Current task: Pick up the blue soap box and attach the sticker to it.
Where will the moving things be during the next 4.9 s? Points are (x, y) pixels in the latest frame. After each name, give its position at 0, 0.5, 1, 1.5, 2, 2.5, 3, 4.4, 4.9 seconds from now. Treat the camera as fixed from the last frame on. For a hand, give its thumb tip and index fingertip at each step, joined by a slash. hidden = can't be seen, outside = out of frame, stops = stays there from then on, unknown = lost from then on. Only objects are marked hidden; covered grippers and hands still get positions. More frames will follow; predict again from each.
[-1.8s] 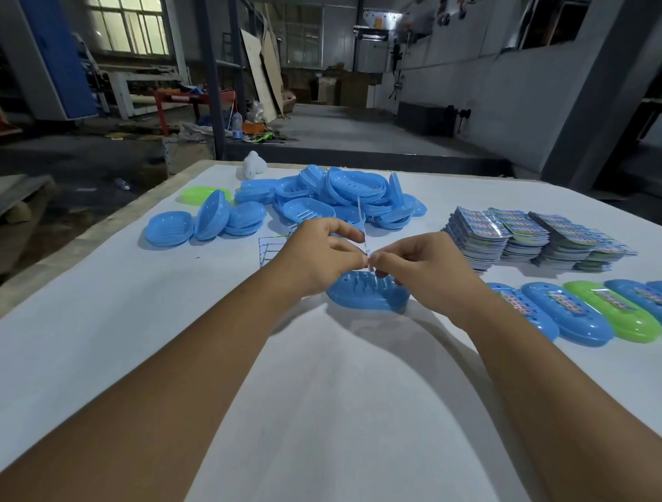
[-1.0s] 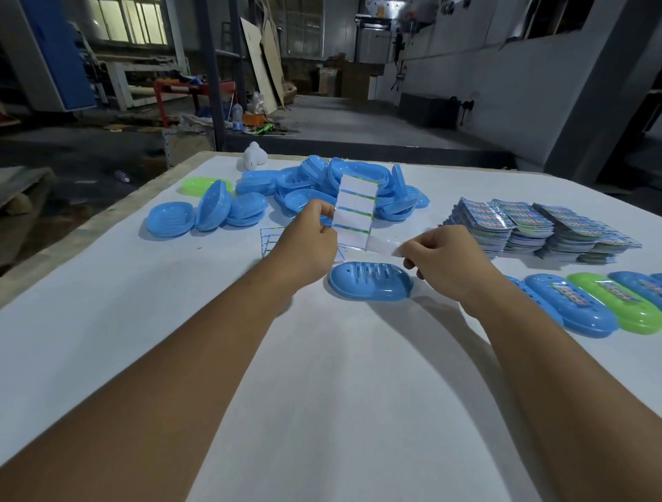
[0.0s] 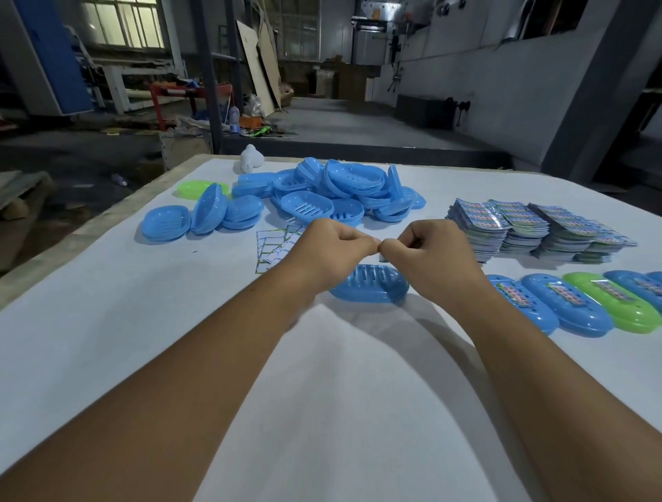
blue soap box: (368, 284) (368, 284) (368, 284) (367, 286) (369, 288) (360, 282) (464, 310) (525, 299) (525, 299)
blue soap box: (306, 205) (306, 205) (306, 205) (306, 205) (306, 205) (306, 205) (306, 205) (348, 213) (363, 258)
small colourful sticker: (380, 246) (373, 238) (377, 239) (367, 270) (369, 272) hidden hidden (513, 291) (513, 291)
left hand: (378, 241)/(382, 251) (375, 231)/(373, 241) (369, 236)/(364, 248) (356, 260)/(333, 277) (355, 266)/(338, 275) (334, 230)/(316, 250) (331, 236)/(315, 251) (314, 202)/(319, 207) (339, 229)/(325, 223)
right hand: (385, 243)/(399, 260) (372, 237)/(372, 252) (390, 236)/(392, 247) (376, 262)/(395, 279) (373, 266)/(396, 277) (355, 273)/(358, 244) (422, 293)/(449, 294) (362, 249)/(379, 202) (367, 274)/(368, 239)

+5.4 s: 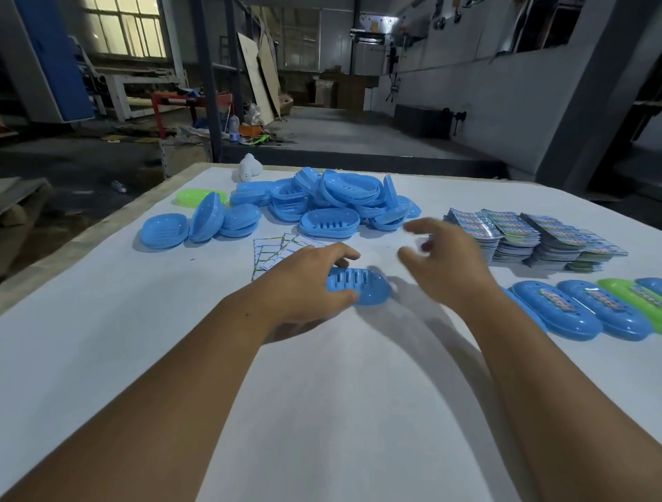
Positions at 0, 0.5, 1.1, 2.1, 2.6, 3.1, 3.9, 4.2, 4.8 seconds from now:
sheet of colourful stickers: (473, 224) (472, 221) (404, 218) (366, 272) (370, 283) (337, 272) hidden hidden hidden
small colourful sticker: hidden hidden hidden (362, 242) (361, 249) (382, 249) (368, 255) (366, 256) (357, 246)
left hand: (357, 293)/(358, 254) (357, 292)/(358, 260) (350, 223)/(354, 253) (341, 240)/(341, 258) (352, 246)/(351, 258) (320, 235)/(317, 250) (367, 249)/(367, 263) (366, 248)/(371, 261) (358, 244)/(350, 255)
right hand: (401, 247)/(403, 224) (481, 235)/(468, 243) (408, 226)/(410, 226) (378, 239)/(391, 239) (368, 244)/(365, 261) (395, 244)/(399, 263) (379, 249)/(390, 267) (373, 252)/(383, 271) (367, 257)/(347, 250)

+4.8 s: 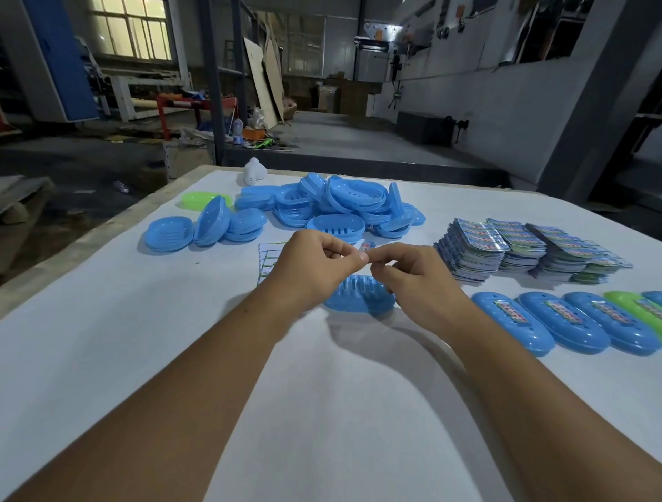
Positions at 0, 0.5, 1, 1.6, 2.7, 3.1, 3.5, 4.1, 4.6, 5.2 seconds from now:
blue soap box: (359, 295) (359, 295) (361, 298) (360, 301) (507, 339) (514, 331) (521, 324) stops
blue soap box: (212, 220) (212, 220) (212, 220) (212, 220) (212, 220) (212, 220) (208, 217) (203, 212) (208, 186) (375, 264)
small colourful sticker: (365, 254) (364, 258) (358, 280) (358, 282) hidden hidden (518, 315) stops
left hand: (366, 252)/(357, 263) (344, 250)/(336, 270) (347, 273)/(332, 290) (353, 278)/(336, 288) (330, 253)/(322, 251) (326, 257)/(322, 261) (236, 221)/(216, 202) (225, 233)/(227, 238) (218, 190)/(220, 191) (329, 242)/(336, 245)
right hand: (374, 265)/(354, 258) (378, 258)/(385, 276) (366, 272)/(394, 296) (363, 276)/(389, 289) (468, 310)/(456, 290) (416, 288)/(403, 278) (378, 287)/(373, 280) (373, 288)/(371, 282) (379, 282)/(373, 274) (359, 279)/(363, 240)

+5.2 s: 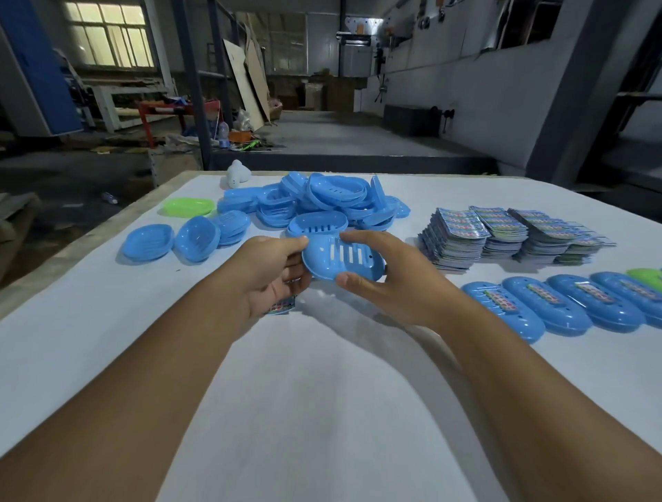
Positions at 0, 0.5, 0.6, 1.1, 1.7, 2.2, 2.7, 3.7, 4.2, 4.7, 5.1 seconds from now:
blue soap box: (343, 259) (340, 291) (341, 291) (347, 294) stops
white sticker backing sheet: (288, 260) (288, 260) (288, 260) (333, 256) (252, 273) stops
sheet of colourful stickers: (281, 304) (278, 299) (277, 299) (297, 265) (290, 249) (342, 253) (344, 257) (331, 255) (296, 277) hidden hidden
small colourful sticker: hidden hidden hidden hidden hidden (340, 240) (342, 245) (355, 242) (362, 249) (352, 256) (349, 250)
left hand: (308, 240)/(315, 243) (294, 283)/(261, 264) (291, 285)/(262, 254) (304, 254)/(295, 251) (293, 237)/(280, 241) (317, 230)/(324, 246) (321, 240)/(326, 255) (308, 238)/(306, 254) (275, 254)/(262, 267) (352, 247)/(353, 262) (350, 249)/(354, 256)
right hand: (339, 275)/(341, 235) (334, 304)/(340, 268) (334, 303)/(341, 266) (349, 261)/(351, 253) (348, 255)/(348, 250) (358, 240)/(358, 233) (357, 242)/(359, 235) (374, 234)/(370, 258) (383, 242)/(382, 265) (364, 251)/(375, 267) (357, 246)/(368, 271)

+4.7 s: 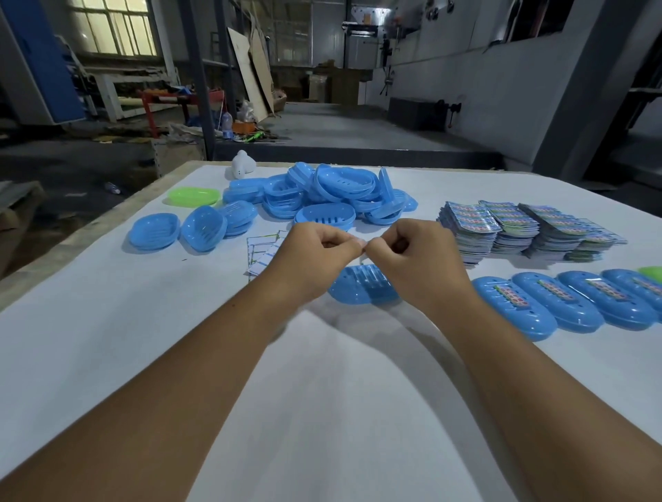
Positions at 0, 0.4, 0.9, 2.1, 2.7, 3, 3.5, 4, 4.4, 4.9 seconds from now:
blue soap box: (364, 285) (364, 285) (364, 285) (367, 286) (368, 287) (367, 287) (487, 320) (515, 307) stops
blue soap box: (204, 228) (204, 228) (204, 228) (204, 228) (204, 228) (204, 228) (204, 228) (204, 228) (204, 228) (202, 211)
small colourful sticker: (365, 247) (362, 241) (366, 239) (366, 271) (364, 274) (375, 280) (445, 288) (512, 297) stops
left hand: (363, 239)/(364, 254) (361, 241)/(365, 247) (357, 231)/(358, 239) (351, 266)/(340, 283) (357, 267)/(330, 273) (327, 234)/(312, 254) (327, 241)/(311, 259) (314, 236)/(298, 253) (253, 225)/(247, 224) (208, 218)/(204, 217)
right hand: (375, 243)/(386, 260) (368, 238)/(378, 263) (376, 234)/(375, 249) (373, 268)/(388, 281) (366, 267)/(385, 244) (353, 291)/(346, 259) (452, 292)/(441, 272) (401, 267)/(389, 257) (346, 279)/(342, 265) (356, 272)/(344, 254)

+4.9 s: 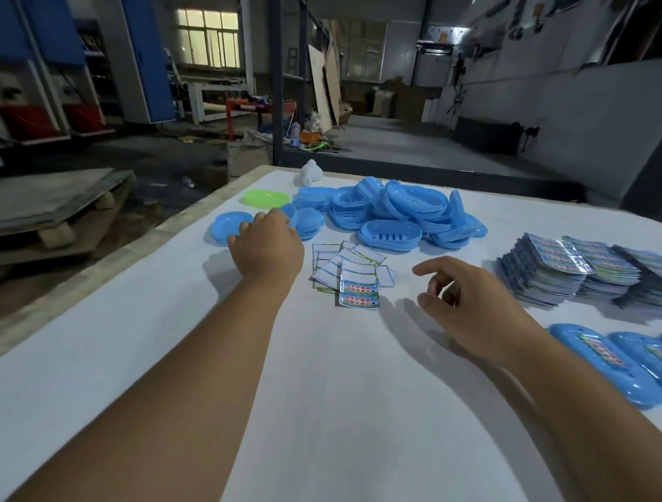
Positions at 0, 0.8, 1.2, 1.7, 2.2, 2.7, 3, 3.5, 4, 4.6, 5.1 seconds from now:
blue soap box: (281, 215) (423, 287) (424, 298) (442, 304) stops
sheet of colourful stickers: (359, 285) (359, 285) (362, 287) (382, 255) (428, 254) (428, 258) (431, 260) (433, 265) (391, 263) (364, 276) hidden
small colourful sticker: hidden hidden hidden hidden (425, 261) (425, 264) (427, 268) (428, 272) (442, 282) (437, 278) (435, 273)
left hand: (284, 223)/(280, 220) (375, 249)/(365, 272) (358, 270)/(338, 249) (383, 237)/(372, 236) (404, 247)/(403, 266) (402, 259)/(403, 273) (410, 261)/(409, 272) (412, 269)/(410, 278) (373, 249)/(358, 263) (356, 256)/(340, 258) (433, 269)/(438, 280)
right hand: (422, 295)/(413, 275) (416, 294)/(417, 266) (414, 300)/(418, 277) (423, 272)/(432, 246) (441, 260)/(443, 247) (439, 261)/(444, 252) (432, 265)/(442, 277) (436, 271)/(434, 291) (458, 281)/(467, 301) (455, 279)/(466, 300) (440, 270)/(456, 291)

